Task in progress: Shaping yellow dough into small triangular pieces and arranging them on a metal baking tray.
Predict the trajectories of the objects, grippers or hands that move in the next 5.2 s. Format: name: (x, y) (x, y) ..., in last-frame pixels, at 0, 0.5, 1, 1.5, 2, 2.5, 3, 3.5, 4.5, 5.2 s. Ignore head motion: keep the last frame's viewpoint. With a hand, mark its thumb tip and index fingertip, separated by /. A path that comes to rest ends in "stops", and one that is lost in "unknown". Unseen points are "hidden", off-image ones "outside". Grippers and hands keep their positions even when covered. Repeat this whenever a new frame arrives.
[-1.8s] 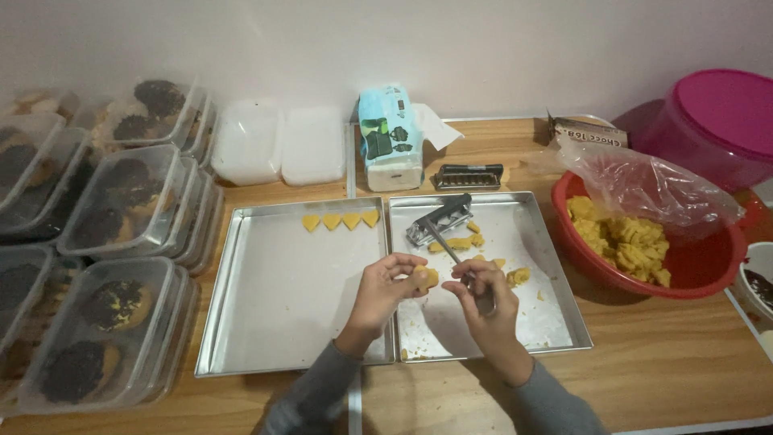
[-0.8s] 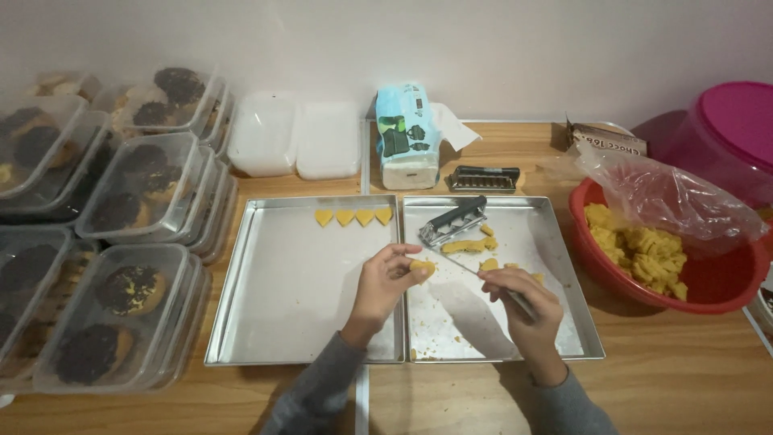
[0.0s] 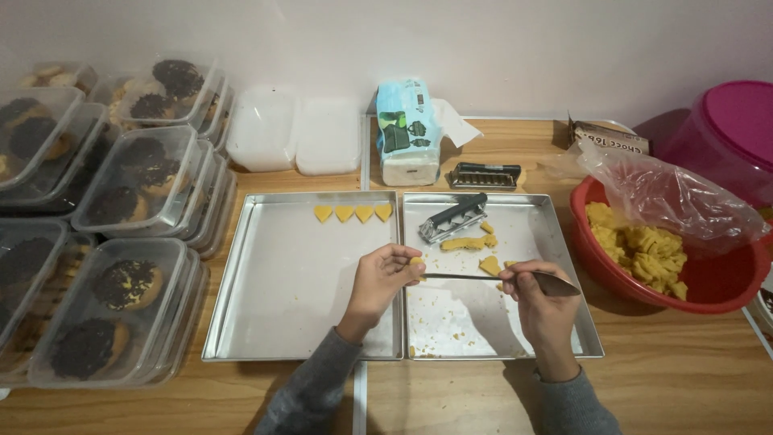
metal spoon: (501, 279) (505, 289) (502, 291) (508, 282) (465, 311) (459, 314) (468, 311) (466, 315) (462, 314) (498, 286)
right hand: (519, 271)/(517, 266) (517, 279)/(519, 278) (514, 290)/(510, 289) (533, 283)/(531, 274) (428, 358)/(475, 316) (428, 353)/(463, 324) (466, 333)/(472, 316) (451, 340)/(469, 316) (458, 341)/(466, 323) (520, 291)/(519, 287)

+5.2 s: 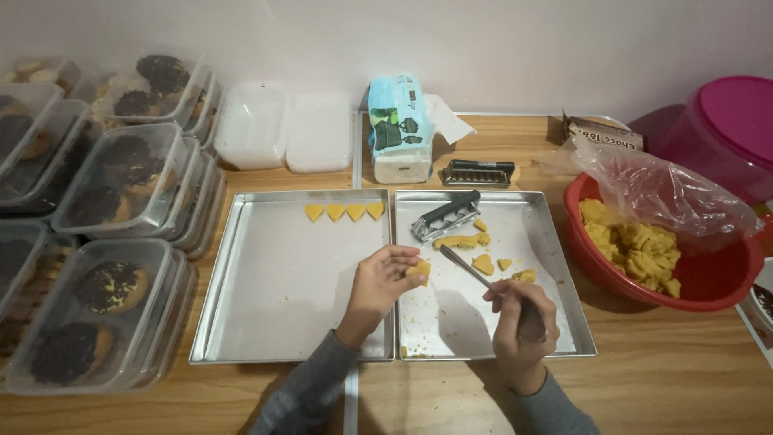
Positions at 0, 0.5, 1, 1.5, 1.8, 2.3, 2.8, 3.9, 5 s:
heart-shaped yellow dough piece: (419, 271) (422, 275) (418, 278) (424, 279) (424, 280) (426, 280) (426, 281) (428, 282) (429, 286)
metal spoon: (490, 286) (489, 285) (498, 287) (502, 285) (501, 285) (506, 284) (504, 286) stops
left hand: (427, 279)/(419, 253) (429, 282)/(416, 250) (424, 285)/(409, 228) (428, 287)/(416, 230) (428, 288)/(418, 230) (428, 289)/(422, 234) (429, 288)/(424, 236) (431, 290)/(429, 241) (433, 282)/(425, 260)
right hand: (513, 291)/(511, 287) (510, 291)/(512, 284) (524, 286)/(524, 278) (526, 278)/(527, 276) (525, 279)/(526, 276) (529, 279)/(529, 274) (527, 282)/(528, 276) (527, 280)/(528, 275) (533, 284)/(536, 278)

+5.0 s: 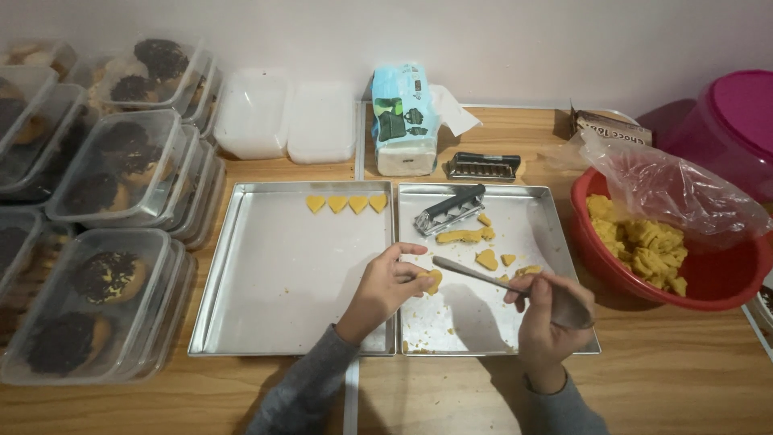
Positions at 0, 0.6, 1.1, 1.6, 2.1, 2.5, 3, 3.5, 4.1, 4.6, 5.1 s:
heart-shaped yellow dough piece: (432, 282) (427, 269) (429, 268) (427, 265) (428, 265) (426, 265) (424, 265) (425, 265) (435, 279) (432, 276) (426, 267)
metal spoon: (511, 288) (517, 302) (495, 306) (493, 310) (502, 307) (516, 310) (482, 329) (477, 335) (493, 316) (504, 310) (510, 306)
left hand: (437, 278)/(428, 255) (427, 267)/(420, 254) (427, 266)/(419, 253) (426, 264)/(417, 254) (426, 262)/(418, 253) (425, 264)/(417, 253) (423, 263)/(414, 254) (424, 263)/(415, 255) (434, 277)/(431, 270) (431, 275)/(429, 267) (437, 283)/(425, 261)
right hand: (540, 282)/(543, 275) (551, 292)/(554, 291) (518, 298)/(520, 293) (511, 305)/(516, 298) (526, 302)/(530, 297) (550, 304)/(555, 305) (498, 345)/(500, 336) (496, 348)/(476, 338) (508, 321)/(504, 310) (520, 309)/(521, 296) (539, 297)/(539, 290)

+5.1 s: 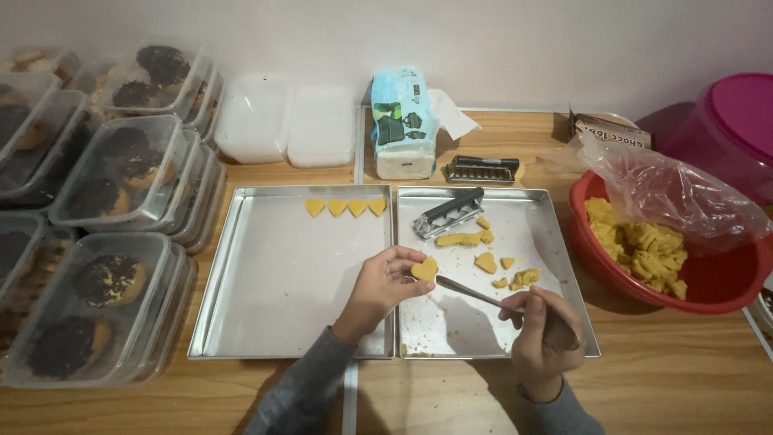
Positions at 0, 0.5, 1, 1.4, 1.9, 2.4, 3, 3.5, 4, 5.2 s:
heart-shaped yellow dough piece: (424, 269) (424, 267) (429, 274) (435, 283) (431, 278) (426, 272) (330, 235) (296, 209) stops
metal spoon: (507, 308) (510, 304) (494, 305) (510, 291) (505, 287) (517, 278) (519, 272) (512, 272) stops
left hand: (435, 286)/(423, 264) (432, 285)/(423, 259) (434, 282)/(424, 254) (422, 266)/(432, 260) (431, 282)/(417, 240) (416, 259)/(417, 242) (323, 235)/(307, 208) (289, 206)/(278, 190) (275, 202)/(288, 195) (301, 210)/(296, 201)
right hand: (536, 299)/(537, 292) (539, 296)/(539, 289) (512, 318)/(518, 307) (538, 300)/(532, 294) (528, 304)/(518, 294) (547, 294)/(538, 282) (546, 266)/(540, 267) (538, 257)/(531, 260) (532, 263)/(523, 264) (531, 260)/(524, 259)

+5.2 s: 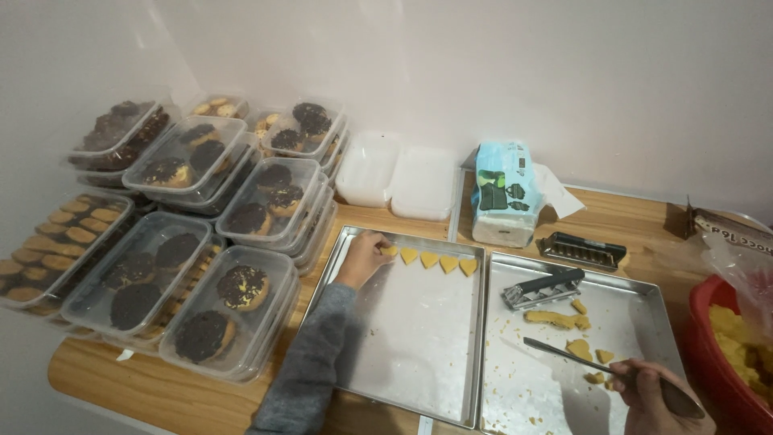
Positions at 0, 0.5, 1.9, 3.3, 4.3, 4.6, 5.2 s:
left hand: (394, 258)/(391, 248) (390, 245)/(397, 242) (384, 260)/(392, 249) (384, 248)/(377, 243) (383, 255)/(397, 250) (381, 254)/(396, 250) (376, 252)/(384, 254)
right hand: (641, 364)/(631, 360) (645, 364)/(635, 360) (650, 362)/(642, 360) (656, 357)/(644, 357) (657, 358)/(647, 355) stops

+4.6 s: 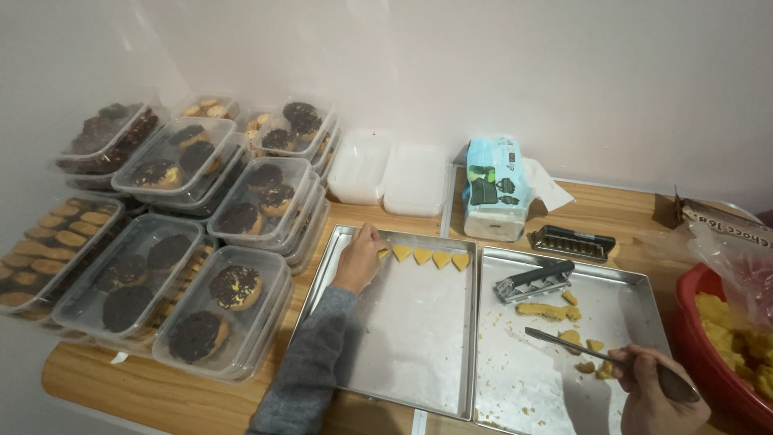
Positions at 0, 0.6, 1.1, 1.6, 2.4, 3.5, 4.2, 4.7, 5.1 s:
metal spoon: (612, 360) (614, 359) (616, 359) (617, 359) (657, 362) (644, 341) (633, 345) (632, 345) (622, 358)
left hand: (374, 251)/(389, 246) (369, 248)/(377, 251) (383, 251)/(384, 250) (357, 243)/(371, 228) (357, 247)/(374, 232) (541, 349)/(556, 329) (536, 345)/(550, 342) (538, 346)/(554, 335) (526, 353)/(533, 353)
right hand: (644, 346)/(635, 343) (644, 345)/(638, 342) (648, 345)/(640, 343) (647, 343)/(639, 343) (695, 364)/(675, 361) (677, 335)/(676, 325) (657, 338)/(655, 328) (655, 340)/(651, 331) (634, 347)/(629, 344)

